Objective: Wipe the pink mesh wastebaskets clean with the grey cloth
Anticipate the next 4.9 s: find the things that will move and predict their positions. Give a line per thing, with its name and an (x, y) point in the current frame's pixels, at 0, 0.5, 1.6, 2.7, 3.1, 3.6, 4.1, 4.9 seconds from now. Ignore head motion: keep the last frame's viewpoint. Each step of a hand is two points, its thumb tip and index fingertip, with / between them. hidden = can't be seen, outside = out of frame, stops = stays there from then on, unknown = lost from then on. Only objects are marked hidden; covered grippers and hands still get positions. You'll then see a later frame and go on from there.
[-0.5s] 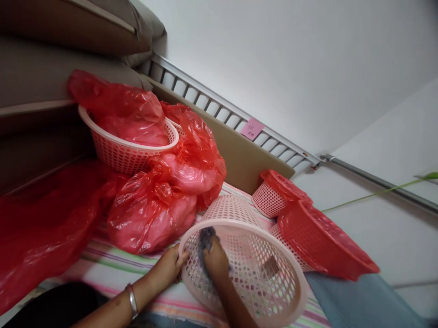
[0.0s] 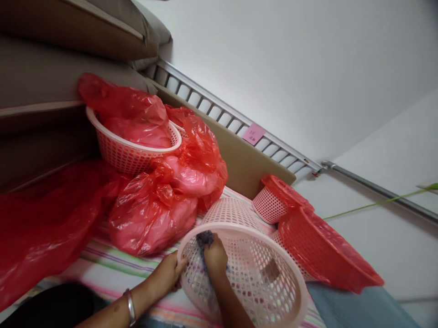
pink mesh wastebasket: (241, 262) (239, 254) (247, 264) (240, 263) (240, 257) (232, 259) (237, 262) (236, 255)
grey cloth: (204, 243) (212, 236) (216, 245) (206, 243) (212, 239) (194, 252) (202, 240) (202, 245)
left hand: (191, 255)/(189, 265) (190, 252)/(189, 259) (199, 274)/(197, 281) (195, 259)/(190, 268) (193, 259)/(191, 264) (190, 250)/(184, 261) (191, 251)/(186, 270) (194, 256)/(191, 271)
right hand: (211, 243)/(211, 235) (217, 226)/(216, 225) (212, 230)/(216, 227) (212, 246)/(213, 239) (214, 226)/(214, 224) (198, 267)/(197, 253) (210, 243)/(211, 236) (207, 250)/(206, 239)

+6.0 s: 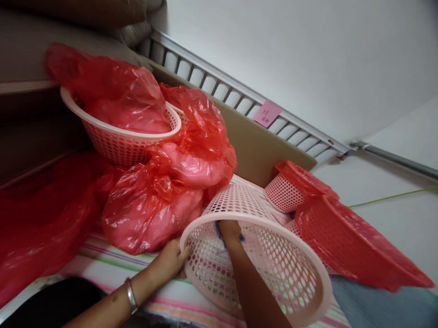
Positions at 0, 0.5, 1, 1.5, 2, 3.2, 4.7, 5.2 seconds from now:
pink mesh wastebasket: (251, 253) (248, 258) (255, 255) (247, 251) (254, 263) (247, 259) (243, 253) (252, 249)
grey cloth: (219, 230) (198, 269) (220, 234) (215, 229) (212, 249) (198, 267) (196, 258) (220, 229)
left hand: (197, 244)/(194, 259) (197, 250)/(194, 267) (199, 251)/(199, 267) (198, 251)/(193, 265) (206, 263)/(202, 276) (199, 249)/(193, 270) (194, 244)/(191, 258) (199, 251)/(197, 262)
right hand: (224, 218)/(223, 215) (203, 284)/(202, 258) (220, 216)/(219, 213) (220, 226)/(220, 219) (220, 255)/(220, 244) (205, 281)/(202, 263) (203, 271)/(200, 255) (220, 212)/(219, 208)

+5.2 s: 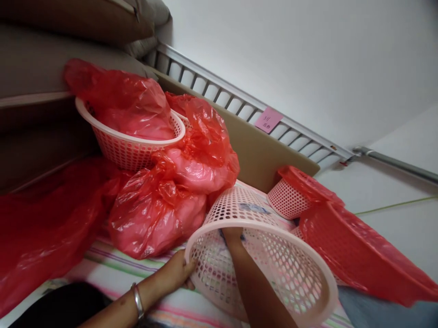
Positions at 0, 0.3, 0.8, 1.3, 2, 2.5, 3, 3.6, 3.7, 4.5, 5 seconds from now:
pink mesh wastebasket: (256, 255) (254, 253) (248, 259) (253, 255) (247, 256) (252, 255) (254, 253) (249, 256) (249, 257) (251, 250) (262, 268)
grey cloth: (223, 234) (217, 236) (201, 273) (219, 237) (202, 261) (216, 238) (217, 241) (203, 253) (205, 252) (221, 234) (236, 247)
left hand: (203, 256)/(201, 267) (202, 256)/(201, 273) (200, 251)/(201, 252) (200, 258)/(202, 258) (201, 256)/(200, 262) (201, 260)/(204, 256) (202, 268)/(207, 260) (201, 270)/(205, 260) (201, 270)/(205, 260) (198, 251)/(201, 243) (207, 263)/(210, 265)
right hand: (223, 217)/(222, 213) (221, 225)/(220, 218) (209, 291)/(205, 269) (222, 221)/(220, 218) (208, 278)/(205, 256) (220, 224)/(218, 222) (217, 228)/(216, 222) (212, 266)/(210, 247) (213, 260)/(211, 243) (215, 214)/(215, 207) (239, 241)/(240, 231)

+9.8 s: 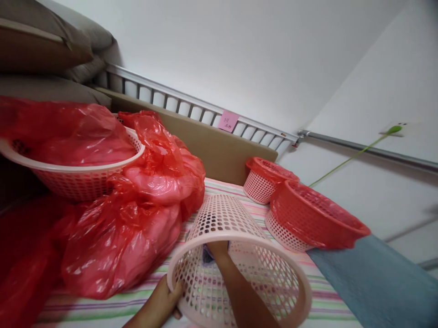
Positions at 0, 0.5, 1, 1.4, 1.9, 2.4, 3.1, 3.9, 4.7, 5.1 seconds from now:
pink mesh wastebasket: (235, 264) (233, 269) (234, 263) (227, 264) (234, 271) (233, 262) (227, 263) (228, 257) (224, 263) (222, 256)
grey cloth: (209, 253) (195, 280) (207, 245) (203, 252) (199, 275) (207, 245) (193, 275) (204, 242) (190, 284) (192, 254)
left hand: (188, 275)/(191, 277) (189, 278)/(191, 277) (188, 274)/(189, 275) (178, 264)/(180, 274) (187, 282)/(189, 282) (187, 279)/(190, 278) (181, 270)/(182, 276) (184, 274)/(187, 273) (177, 266)/(182, 265) (173, 262)/(180, 259)
right hand: (208, 232)/(207, 227) (200, 302)/(199, 275) (207, 227)/(207, 224) (203, 242)/(204, 234) (207, 285)/(206, 265) (200, 230)/(205, 225) (197, 282)/(196, 263) (202, 225)/(201, 221) (196, 305)/(190, 282) (196, 244)/(198, 232)

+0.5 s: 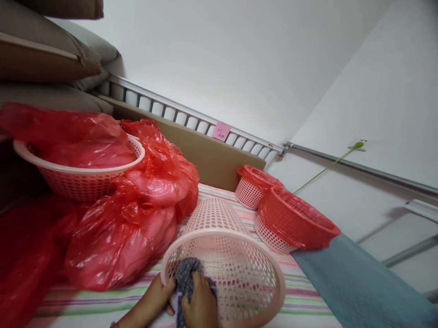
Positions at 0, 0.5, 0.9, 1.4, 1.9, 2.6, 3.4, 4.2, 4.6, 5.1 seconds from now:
pink mesh wastebasket: (222, 264) (223, 259) (217, 259) (223, 266) (222, 258) (216, 259) (218, 253) (214, 259) (212, 252) (214, 250)
grey cloth: (188, 278) (199, 247) (195, 253) (191, 274) (199, 247) (186, 274) (196, 244) (182, 282) (185, 254) (190, 243)
left hand: (182, 272)/(183, 274) (181, 269)/(182, 272) (173, 260)/(174, 271) (180, 276)/(182, 279) (180, 273)/(183, 275) (174, 266)/(175, 273) (177, 269)/(180, 270) (172, 262)/(176, 263) (168, 258)/(174, 256) (174, 265)/(176, 268)
right hand: (191, 298)/(191, 273) (200, 229)/(200, 227) (195, 243)/(197, 236) (198, 283)/(198, 264) (193, 232)/(198, 227) (189, 280)/(189, 262) (195, 227)/(194, 224) (188, 301)/(183, 280) (189, 245)/(191, 234) (187, 223)/(191, 219)

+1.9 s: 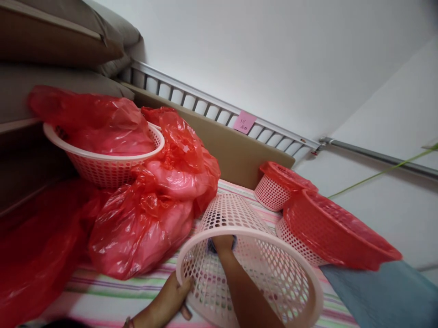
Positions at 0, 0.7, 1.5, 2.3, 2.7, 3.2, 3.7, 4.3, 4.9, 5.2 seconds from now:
pink mesh wastebasket: (244, 264) (237, 264) (240, 258) (235, 264) (234, 256) (234, 253) (234, 259) (237, 256) (235, 255) (233, 258)
grey cloth: (215, 244) (201, 271) (212, 241) (198, 279) (201, 250) (206, 240) (196, 280) (203, 261) (208, 247) (197, 277)
left hand: (198, 273)/(199, 273) (192, 264)/(192, 270) (195, 268)/(196, 268) (189, 260)/(193, 260) (185, 255)/(191, 253) (191, 264)/(192, 265) (190, 263)/(190, 269) (193, 268)/(195, 267) (187, 265)/(189, 258) (190, 264)/(191, 261)
right hand: (209, 228)/(214, 224) (205, 279)/(205, 259) (212, 224)/(210, 219) (203, 301)/(198, 277) (206, 242)/(207, 230) (204, 218)/(208, 214) (199, 297)/(197, 272) unknown

